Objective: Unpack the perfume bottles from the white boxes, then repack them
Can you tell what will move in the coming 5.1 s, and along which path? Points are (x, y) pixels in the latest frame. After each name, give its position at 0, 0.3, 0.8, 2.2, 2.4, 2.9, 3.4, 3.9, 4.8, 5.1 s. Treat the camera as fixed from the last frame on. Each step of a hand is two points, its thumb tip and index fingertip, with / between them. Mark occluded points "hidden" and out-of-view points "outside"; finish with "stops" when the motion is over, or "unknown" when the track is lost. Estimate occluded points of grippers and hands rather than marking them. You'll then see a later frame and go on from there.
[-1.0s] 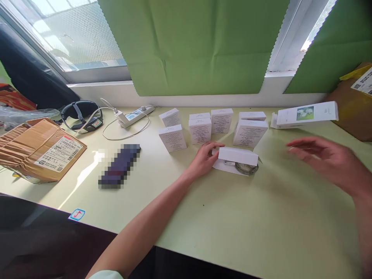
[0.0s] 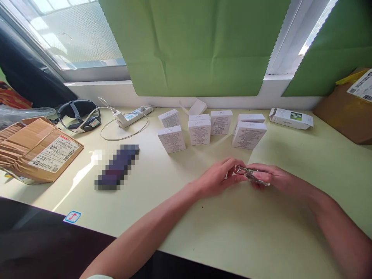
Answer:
round green perfume bottle: (255, 176) (250, 172) (250, 167) (244, 166) (241, 168) (236, 168) (240, 166) (237, 165) (248, 167) (253, 169)
silver bottle cap: (239, 169) (235, 166) (232, 147) stops
left hand: (246, 179)/(247, 169) (236, 168)/(238, 166) (237, 168)/(239, 155) (236, 163)/(229, 166) (233, 162)/(226, 166) (226, 159)/(222, 168) (230, 160)/(224, 168) (228, 155)/(219, 172) (235, 163)/(236, 165) (241, 167)/(235, 171)
right hand: (253, 171)/(242, 176) (242, 176)/(233, 164) (243, 171)/(235, 159) (235, 171)/(232, 159) (233, 171)/(231, 159) (228, 172)/(226, 159) (231, 171)/(229, 158) (230, 171)/(228, 156) (241, 169)/(230, 161) (242, 173)/(234, 163)

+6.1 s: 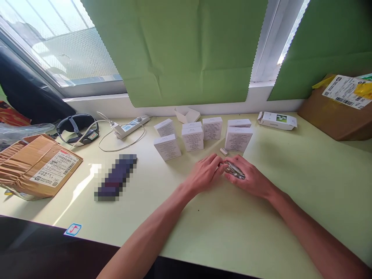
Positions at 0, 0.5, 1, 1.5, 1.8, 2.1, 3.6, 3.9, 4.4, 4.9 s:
round green perfume bottle: (234, 170) (232, 169) (266, 150) (276, 146) stops
white perfume box with pink picture: (238, 139) (238, 139) (238, 139) (240, 139) (243, 135) (240, 158) (242, 164) (238, 161) (227, 150) (231, 152)
left hand: (226, 165)/(221, 169) (223, 161)/(217, 172) (218, 157)/(218, 150) (239, 135)/(241, 128) (238, 131)/(236, 125) (224, 154)/(227, 150) (224, 165)/(224, 150) (222, 162)/(221, 150) (210, 150)/(208, 139) (211, 151)/(211, 140)
right hand: (226, 174)/(221, 163) (224, 175)/(221, 163) (262, 153)/(256, 141) (268, 147)/(275, 140) (263, 148)/(264, 136) (247, 154)/(240, 155) (251, 159)/(243, 155) (246, 155)/(239, 153) (235, 147)/(232, 145) (238, 149)/(235, 148)

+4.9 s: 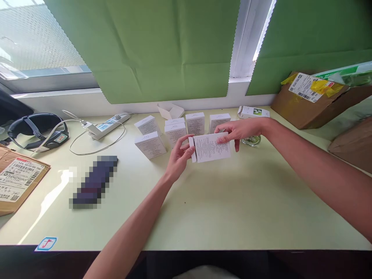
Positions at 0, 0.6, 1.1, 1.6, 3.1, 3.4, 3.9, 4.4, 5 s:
white perfume box with pink picture: (212, 147) (211, 147) (214, 156) (218, 161) (221, 159) stops
left hand: (194, 147)/(194, 136) (192, 146)/(191, 136) (194, 148)/(194, 143) (201, 155)/(202, 152) (201, 164)/(203, 145) (204, 165)/(199, 147) (201, 158)/(198, 150) (204, 158)/(206, 160) (206, 157)/(208, 158)
right hand: (218, 144)/(217, 143) (217, 145)/(215, 141) (223, 151)/(218, 150) (225, 157)/(220, 152) (229, 154)/(223, 148) (229, 154)/(222, 149) (228, 153)/(223, 149) (229, 154)/(223, 150) (230, 151)/(223, 148)

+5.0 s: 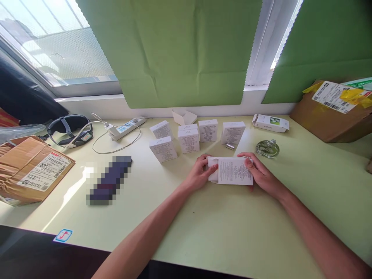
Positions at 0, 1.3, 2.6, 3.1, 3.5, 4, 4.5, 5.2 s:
white perfume box with pink picture: (235, 171) (267, 116) (243, 127) stops
white cardboard insert: (213, 170) (225, 165) (260, 110) (262, 126) stops
round pink perfume bottle: hidden (229, 176) (245, 187) (238, 171) (239, 168) (243, 168) (246, 168) (244, 166)
left hand: (218, 165)/(220, 166) (210, 164)/(213, 155) (251, 178)/(251, 175) (234, 157)/(228, 160) (224, 155)/(223, 144) (237, 161)/(233, 161) (242, 155)/(232, 163) (234, 151)/(227, 165)
right hand: (245, 160)/(237, 156) (272, 146)/(275, 123) (246, 170)/(234, 181) (229, 173)/(228, 169) (232, 171)/(229, 164) (233, 169)/(232, 164) (234, 166)/(232, 159) (236, 165)/(233, 156)

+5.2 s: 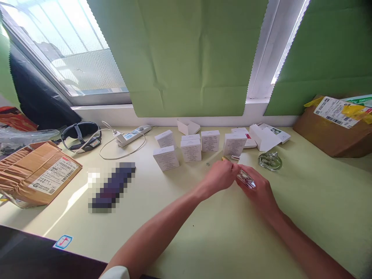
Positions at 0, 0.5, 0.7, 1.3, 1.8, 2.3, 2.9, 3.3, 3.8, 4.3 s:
round pink perfume bottle: (245, 179) (251, 171) (250, 172) (251, 168) stops
white perfume box with printed text: (234, 144) (234, 144) (234, 144) (234, 130) (229, 176) (229, 186) (228, 190) (228, 190) (229, 188) (231, 187)
left hand: (235, 163)/(228, 177) (231, 160)/(225, 149) (228, 145)/(229, 131) (231, 126)/(231, 113) (227, 165)/(228, 157) (218, 172)/(228, 164) (218, 183)/(227, 171) (214, 180)/(227, 175) (220, 177)/(213, 173) (214, 167)/(208, 169)
right hand: (238, 177)/(235, 168) (244, 170)/(247, 163) (243, 170)/(247, 163) (248, 168)/(252, 162) (234, 190)/(230, 175) (234, 192)/(227, 177) (233, 197)/(225, 178) (234, 196)/(226, 179) (235, 193)/(229, 175) (236, 192)/(228, 176)

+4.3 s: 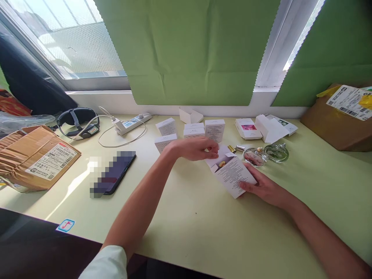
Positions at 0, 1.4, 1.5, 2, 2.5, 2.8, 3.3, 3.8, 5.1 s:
white perfume box with printed text: (235, 177) (236, 174) (236, 175) (238, 178) (240, 179) (237, 177) (235, 176) (236, 177) (255, 185)
white cardboard insert: hidden hidden hidden hidden hidden hidden (213, 171) (214, 171) (222, 181)
left hand: (219, 157)/(212, 159) (225, 163)/(219, 157) (236, 154)/(216, 160) (221, 161)/(211, 161) unknown
right hand: (241, 182)/(232, 166) (241, 179)/(236, 163) (241, 181)/(235, 164) (243, 182)/(235, 163) (249, 179)/(240, 165) (242, 178)/(237, 162) (239, 193)/(238, 167) (240, 194)/(238, 167) (258, 201)/(248, 169)

